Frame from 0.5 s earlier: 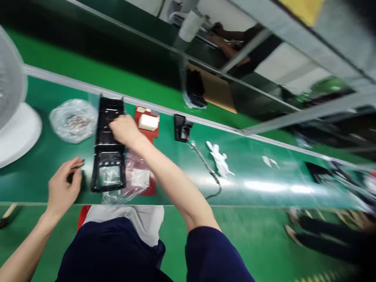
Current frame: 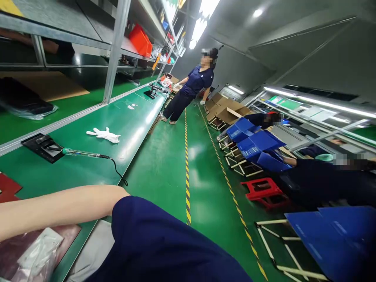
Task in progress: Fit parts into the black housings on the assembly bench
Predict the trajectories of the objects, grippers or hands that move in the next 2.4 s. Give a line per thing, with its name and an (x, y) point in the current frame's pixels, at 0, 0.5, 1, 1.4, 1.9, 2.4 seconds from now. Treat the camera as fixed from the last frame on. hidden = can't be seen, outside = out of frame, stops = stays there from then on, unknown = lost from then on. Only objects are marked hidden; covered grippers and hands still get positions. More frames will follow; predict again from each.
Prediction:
black plastic housing: hidden (30, 209) outside outside outside outside
clear plastic bag: (35, 255) outside outside outside outside outside

